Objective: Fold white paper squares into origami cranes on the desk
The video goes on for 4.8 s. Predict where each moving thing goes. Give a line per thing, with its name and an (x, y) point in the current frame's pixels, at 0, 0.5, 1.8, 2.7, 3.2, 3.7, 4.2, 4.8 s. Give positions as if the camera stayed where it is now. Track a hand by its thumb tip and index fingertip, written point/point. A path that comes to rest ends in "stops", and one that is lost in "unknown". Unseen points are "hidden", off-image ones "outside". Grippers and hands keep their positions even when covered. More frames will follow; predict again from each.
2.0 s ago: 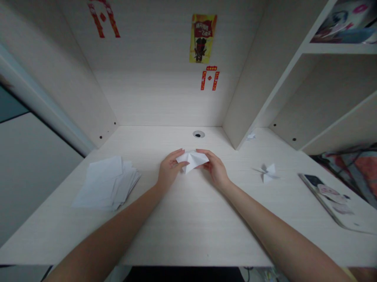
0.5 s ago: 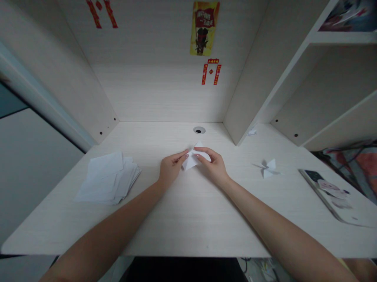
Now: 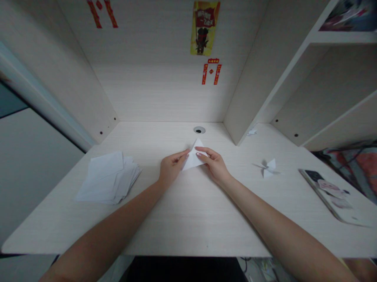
left hand: (188, 157)/(188, 151) (188, 157)/(188, 151) (189, 158)/(193, 155) (189, 158)/(192, 153) (189, 158)/(190, 154) (187, 156)/(188, 154) (195, 163)/(193, 154) (188, 158)/(187, 154)
right hand: (198, 155)/(196, 149) (198, 156)/(196, 151) (196, 159)/(195, 152) (197, 157)/(196, 150) (197, 158)/(196, 149) (193, 163)/(195, 144) (193, 164)/(194, 147) (196, 158)/(198, 146)

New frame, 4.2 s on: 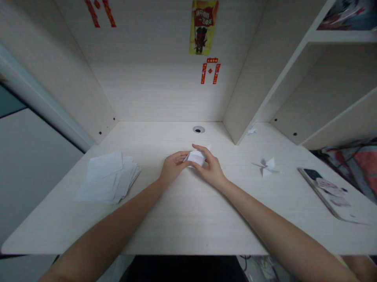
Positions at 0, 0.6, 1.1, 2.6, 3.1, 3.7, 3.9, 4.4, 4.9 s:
partly folded white paper square: (196, 157) (193, 155) (188, 157) (194, 154) (195, 157) (195, 157) (195, 158) (197, 160) (194, 159)
left hand: (194, 163)/(193, 153) (188, 157)/(186, 154) (183, 153)/(186, 150) (186, 156)/(189, 152) (189, 159)/(193, 157) stops
right hand: (192, 163)/(193, 146) (195, 158)/(197, 145) (192, 161)/(192, 148) (201, 149)/(197, 153) (197, 155)/(193, 152) (197, 156)/(192, 152) (197, 155)/(192, 151) (196, 156)/(193, 156) (194, 157)/(194, 147)

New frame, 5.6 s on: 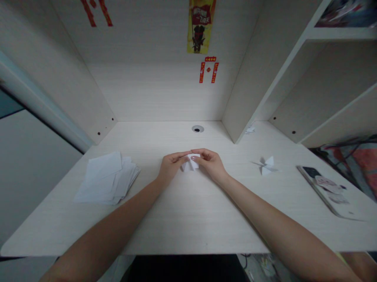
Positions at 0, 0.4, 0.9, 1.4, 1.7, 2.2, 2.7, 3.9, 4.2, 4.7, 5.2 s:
partly folded white paper square: (190, 162) (190, 163) (190, 164) (191, 165) (191, 168) (185, 164) (190, 160) (188, 159) (189, 159) (190, 159) (187, 155)
left hand: (189, 158)/(190, 153) (190, 159)/(191, 154) (191, 159)/(192, 155) (191, 160)/(193, 157) (192, 160)/(192, 157) (186, 155)/(185, 152) (191, 159)/(193, 153) (190, 157)/(189, 158) (191, 159)/(189, 158) (192, 158)/(190, 162) (187, 155)/(187, 160)

